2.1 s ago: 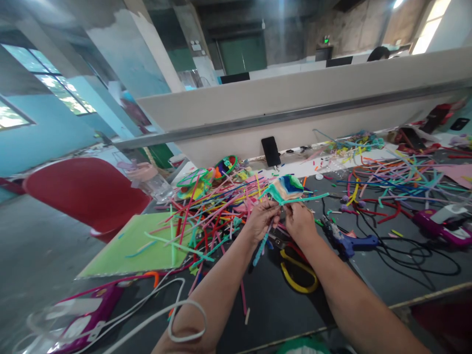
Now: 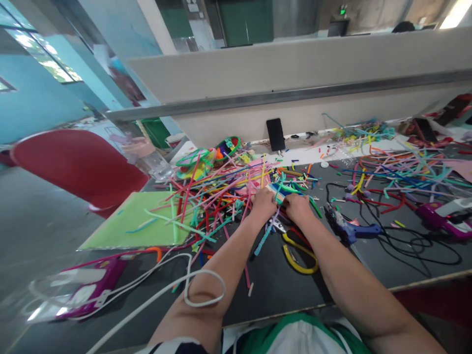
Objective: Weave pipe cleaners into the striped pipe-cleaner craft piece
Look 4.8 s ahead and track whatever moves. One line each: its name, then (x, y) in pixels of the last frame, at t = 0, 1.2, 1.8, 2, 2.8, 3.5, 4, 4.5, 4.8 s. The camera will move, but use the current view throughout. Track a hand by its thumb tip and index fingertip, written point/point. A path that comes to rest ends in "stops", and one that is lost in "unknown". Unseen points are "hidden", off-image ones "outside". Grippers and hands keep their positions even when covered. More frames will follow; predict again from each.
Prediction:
striped pipe-cleaner craft piece: (280, 195) (290, 167) (283, 161) (280, 159) (302, 168) (293, 170) stops
left hand: (274, 202)/(273, 204) (279, 186)/(273, 197) (275, 182)/(274, 191) (273, 181)/(272, 191) (297, 194)/(295, 200) (286, 187)/(284, 187) (289, 188)/(285, 189) (288, 186)/(286, 178) (287, 187)/(284, 185)
right hand: (288, 205)/(284, 206) (314, 178)/(317, 178) (309, 179)/(301, 183) (313, 177)/(305, 174) (297, 189)/(300, 184) (290, 193)/(291, 186) (292, 189)/(293, 191) (298, 185)/(299, 190) (295, 187)/(297, 195)

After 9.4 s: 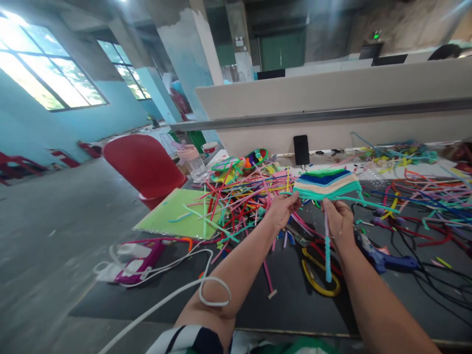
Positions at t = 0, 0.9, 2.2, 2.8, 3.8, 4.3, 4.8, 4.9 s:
left hand: (300, 193)/(299, 199) (293, 189)/(297, 194) (295, 194)/(296, 199) (294, 194)/(296, 196) (291, 194)/(291, 195) (290, 192)/(293, 194) (246, 197)/(237, 190) (252, 199)/(244, 189)

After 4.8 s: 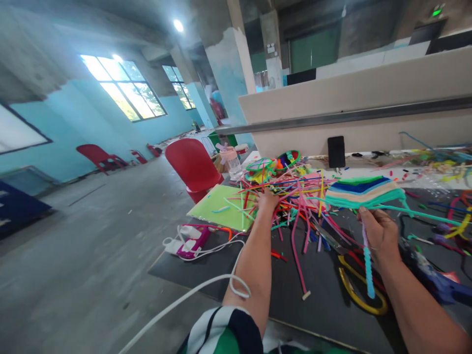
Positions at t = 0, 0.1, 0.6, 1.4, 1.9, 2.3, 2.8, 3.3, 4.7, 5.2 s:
striped pipe-cleaner craft piece: (364, 193) (362, 194) (361, 193) (373, 190) (379, 188) (376, 189) (372, 191) (371, 192) (337, 181) (343, 186)
left hand: (279, 196)/(270, 189) (284, 198)/(277, 188) (291, 195)/(288, 183) (312, 179)/(314, 179) (327, 188)/(337, 191) (338, 194)/(337, 194) (348, 201)/(341, 204) (341, 197)/(336, 199) (335, 193)/(328, 195) (340, 200)/(334, 203)
right hand: (362, 210)/(361, 219) (361, 210)/(361, 220) (361, 211)/(360, 219) (371, 207)/(366, 217) (377, 206)/(371, 218) (374, 206)/(368, 218) (368, 209)/(364, 219) (368, 208)/(365, 219) (392, 200)/(383, 199) (367, 205)/(363, 205)

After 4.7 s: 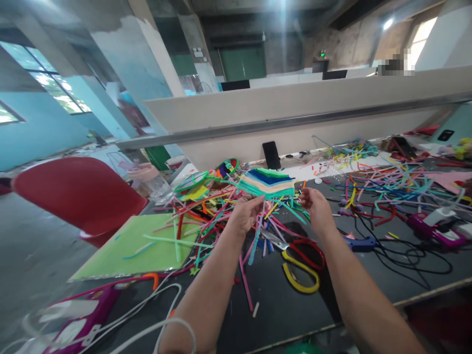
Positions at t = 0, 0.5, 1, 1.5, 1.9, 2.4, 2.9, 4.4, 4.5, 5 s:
striped pipe-cleaner craft piece: (267, 185) (273, 188) (268, 187) (268, 189) (268, 190) (268, 190) (272, 192) (291, 191) (297, 189) (308, 186)
left hand: (266, 197)/(261, 200) (271, 202)/(268, 206) (270, 201)/(268, 202) (268, 203)/(266, 204) (268, 204)/(265, 207) (266, 204)/(264, 207) (268, 207)/(265, 210) (274, 206)/(278, 195) (278, 210)/(281, 193) (295, 221)/(298, 191)
right hand: (309, 192)/(304, 192) (293, 200)/(292, 201) (292, 200)/(298, 195) (294, 204)/(292, 205) (294, 203)/(293, 206) (294, 202)/(292, 208) (312, 188)/(297, 192) (279, 222)/(275, 202) (282, 218)/(278, 201) (297, 203)/(295, 196)

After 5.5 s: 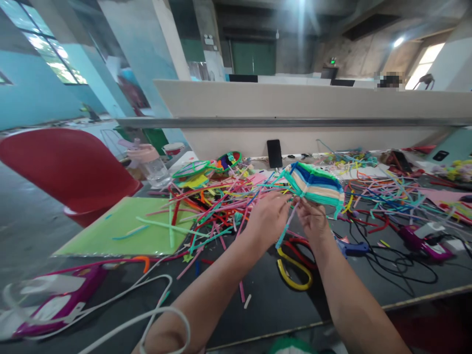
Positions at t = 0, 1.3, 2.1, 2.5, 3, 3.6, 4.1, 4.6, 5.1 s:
striped pipe-cleaner craft piece: (314, 186) (311, 184) (278, 181) (278, 176) (276, 181) (278, 182) (265, 172) (269, 176) (271, 178)
left hand: (289, 204)/(295, 197) (294, 212)/(299, 189) (287, 195)/(286, 199) (279, 190)/(276, 197) (276, 194)/(274, 202) (274, 194)/(271, 201) (265, 186)/(264, 193) (268, 189)/(267, 195) (271, 191)/(271, 196)
right hand: (301, 200)/(305, 192) (301, 202)/(301, 196) (286, 217)/(281, 194) (317, 193)/(314, 184) (302, 198)/(299, 200) (299, 200)/(297, 200) (295, 204)/(297, 200) (308, 198)/(312, 194) (290, 204)/(291, 201)

